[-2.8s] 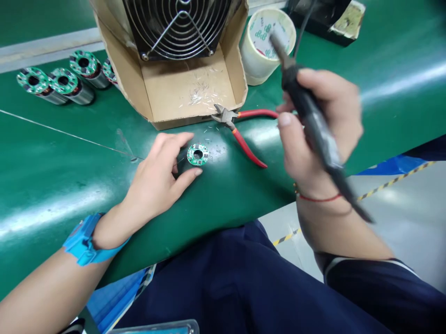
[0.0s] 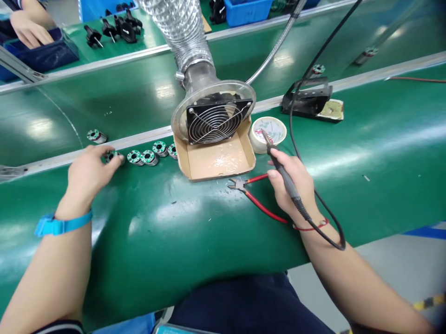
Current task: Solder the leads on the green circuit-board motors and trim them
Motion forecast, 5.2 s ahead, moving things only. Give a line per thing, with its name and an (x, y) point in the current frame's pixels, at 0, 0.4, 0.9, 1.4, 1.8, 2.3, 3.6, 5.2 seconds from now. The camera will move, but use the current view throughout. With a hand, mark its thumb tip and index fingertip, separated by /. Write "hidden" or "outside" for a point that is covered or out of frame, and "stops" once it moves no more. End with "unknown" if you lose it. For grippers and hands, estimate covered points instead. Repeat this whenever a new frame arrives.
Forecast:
soldering iron: (284, 176) (290, 210) (266, 214) (259, 212) (230, 205) (300, 240) (309, 206) (268, 177)
red-handled cutting pliers: (251, 190) (251, 190) (251, 190) (251, 190) (251, 190) (251, 190) (251, 190) (249, 176)
thin solder wire: (63, 116) (63, 116) (63, 116) (63, 116) (134, 182) (155, 164) (142, 199) (142, 199)
motor with green circuit board: (113, 157) (166, 207) (232, 225) (228, 220) (222, 204) (222, 202) (222, 201) hidden
left hand: (124, 153)/(117, 152) (170, 212)/(168, 198) (234, 237)/(236, 210) (230, 227)/(229, 209) (200, 202)/(198, 190) (205, 204)/(210, 192) (219, 210)/(221, 187) unknown
right hand: (266, 172)/(268, 150) (259, 193)/(259, 177) (236, 216)/(226, 188) (231, 219)/(227, 192) (227, 208)/(210, 192) (259, 229)/(259, 221) (277, 195)/(275, 178) (248, 185)/(253, 167)

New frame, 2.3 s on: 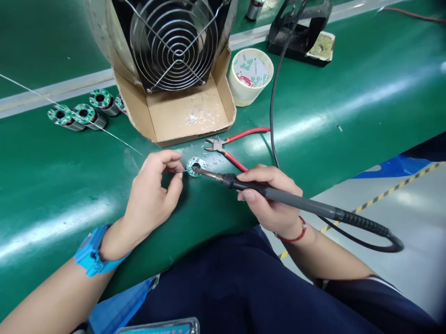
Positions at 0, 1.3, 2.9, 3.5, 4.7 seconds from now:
soldering iron: (282, 196) (295, 156) (248, 133) (273, 132) (253, 180)
red-handled cutting pliers: (231, 148) (231, 148) (225, 134) (253, 135) (253, 135)
thin solder wire: (87, 122) (29, 171) stops
motor with green circuit board: (196, 168) (196, 167) hidden outside hidden
motor with green circuit board: (63, 117) (63, 117) (63, 117) (63, 117) (200, 199)
left hand: (175, 172)/(179, 157) (194, 178)/(195, 151) unknown
right hand: (237, 192)/(237, 182) (259, 149)/(258, 127) (226, 146)/(231, 123) (255, 126)/(252, 100) (207, 188)/(184, 154)

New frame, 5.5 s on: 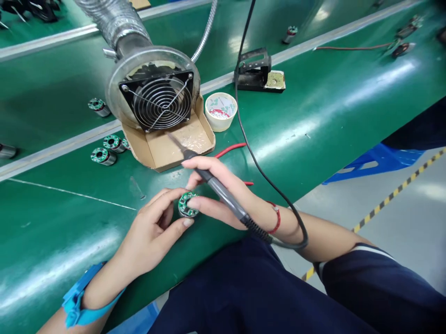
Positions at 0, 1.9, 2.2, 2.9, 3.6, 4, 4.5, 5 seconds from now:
soldering iron: (216, 186) hidden hidden (246, 218) (248, 195) (252, 195) (250, 189) (261, 148)
thin solder wire: (77, 195) hidden hidden hidden (86, 178) (99, 181) (91, 192) (91, 192)
motor with green circuit board: (188, 205) hidden hidden (187, 183) stops

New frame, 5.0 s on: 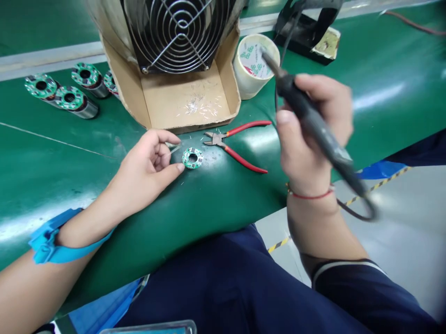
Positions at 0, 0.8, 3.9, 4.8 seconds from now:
soldering iron: (314, 125) (276, 135) (309, 165) (239, 168)
red-handled cutting pliers: (230, 142) (233, 155) (233, 127) (233, 127)
motor with green circuit board: (192, 159) (192, 171) hidden hidden
motor with green circuit board: hidden hidden (150, 171) (188, 187)
left hand: (182, 166)/(180, 143) (197, 183)/(192, 159) (188, 189)/(165, 160) (205, 209)/(202, 174)
right hand: (270, 116)/(282, 79) (241, 167)/(251, 144) (278, 154)/(250, 93) (198, 175)/(177, 135)

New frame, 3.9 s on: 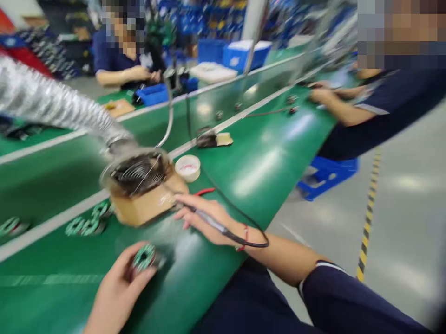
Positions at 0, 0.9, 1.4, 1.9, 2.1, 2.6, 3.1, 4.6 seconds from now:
soldering iron: (206, 218) (182, 231) (173, 242) (164, 252) (183, 244) (210, 232) (209, 241) (208, 205)
red-handled cutting pliers: (202, 193) (202, 193) (202, 193) (202, 193) (202, 193) (202, 193) (202, 193) (208, 216)
thin solder wire: (52, 279) (52, 279) (40, 248) (33, 232) (31, 227) (75, 220) (72, 251) (72, 251)
motor with green circuit board: (145, 258) (177, 260) (201, 233) (181, 234) (174, 237) (174, 237) (174, 236) (167, 244)
left hand: (159, 256)/(150, 243) (176, 268)/(173, 243) (179, 275)/(171, 248) (148, 258)/(152, 252) (145, 255)/(151, 250) (145, 251)/(152, 251) (158, 250)/(162, 233) (171, 251)/(164, 238)
right hand: (183, 221)/(170, 201) (163, 245)/(148, 228) unknown

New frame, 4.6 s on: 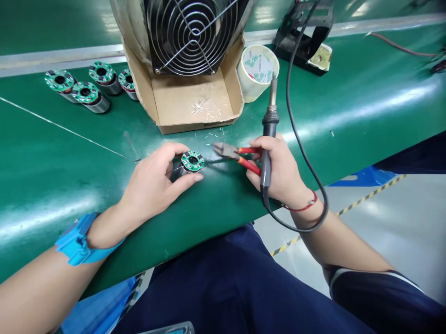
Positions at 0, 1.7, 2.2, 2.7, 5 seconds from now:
soldering iron: (268, 139) hidden hidden hidden (389, 95)
red-handled cutting pliers: (238, 155) hidden hidden (222, 141) (222, 141)
motor with green circuit board: hidden outside (109, 157) (128, 156) hidden
left hand: (192, 173)/(188, 154) outside (72, 188)/(59, 149) (119, 179)/(112, 153) unknown

